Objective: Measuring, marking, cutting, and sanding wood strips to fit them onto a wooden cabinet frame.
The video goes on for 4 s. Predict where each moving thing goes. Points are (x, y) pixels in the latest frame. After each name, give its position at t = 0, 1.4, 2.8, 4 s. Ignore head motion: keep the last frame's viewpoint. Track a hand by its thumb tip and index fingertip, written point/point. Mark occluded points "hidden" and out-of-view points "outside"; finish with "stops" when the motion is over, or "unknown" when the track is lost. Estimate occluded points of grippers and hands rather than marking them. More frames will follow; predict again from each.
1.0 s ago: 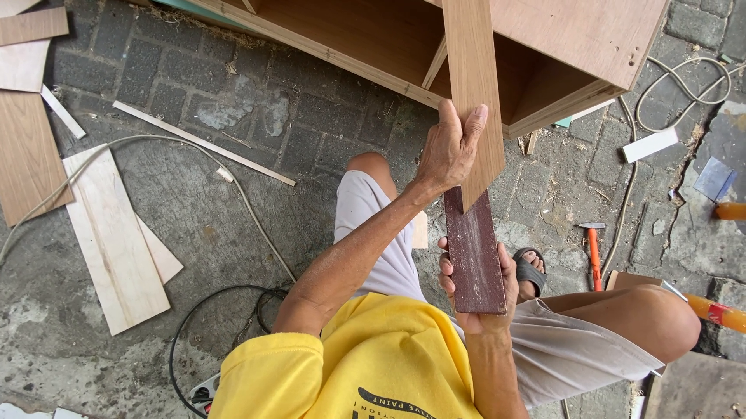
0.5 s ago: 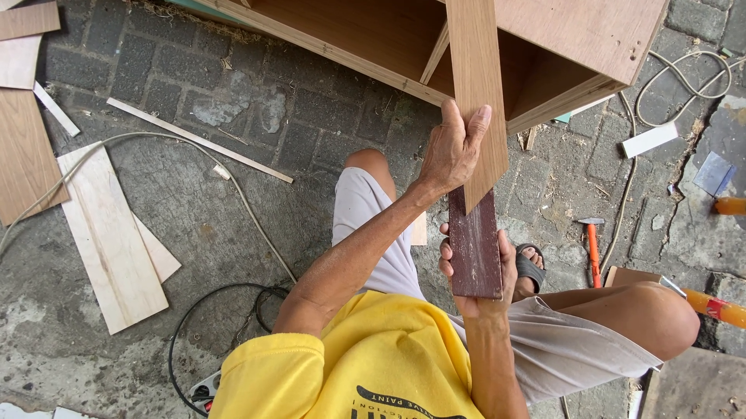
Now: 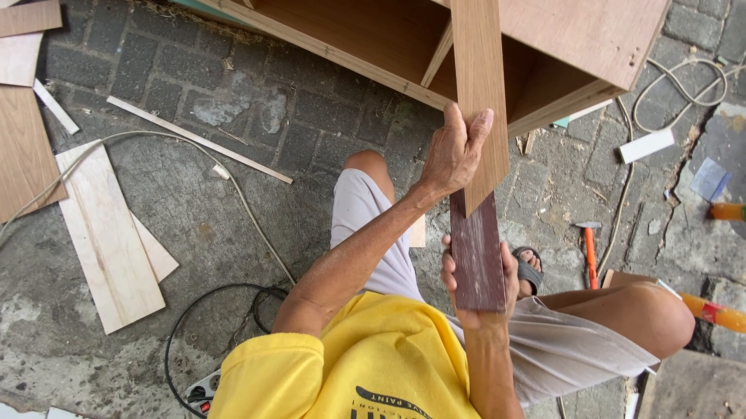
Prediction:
long wood strip with angled end: (479, 78) (428, 67) (419, 75) outside
wooden sanding block with maroon sandpaper: (477, 253) (497, 256) (481, 235) outside
left hand: (489, 115)/(473, 120) (430, 104)/(446, 118) (430, 107)/(433, 120) (431, 89)/(414, 65)
right hand: (507, 245)/(457, 231) (510, 265)/(507, 232) (451, 260)/(489, 228) (479, 147)/(481, 132)

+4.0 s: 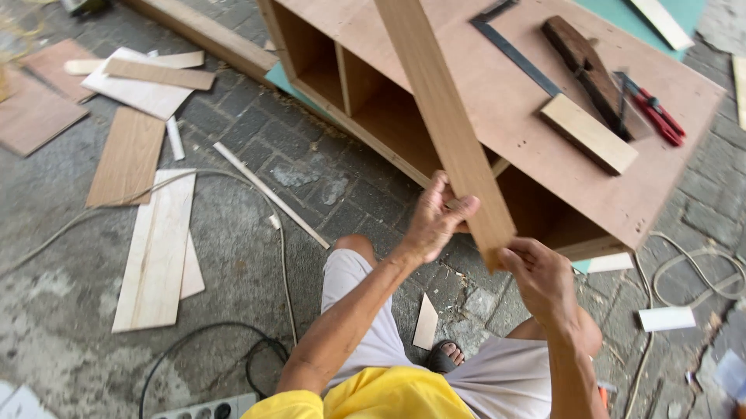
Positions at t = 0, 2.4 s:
long wood strip with angled end: (441, 111) (475, 83)
left hand: (473, 201)/(464, 184) (437, 151)/(453, 144)
right hand: (501, 256)/(504, 245) (547, 222)/(575, 189)

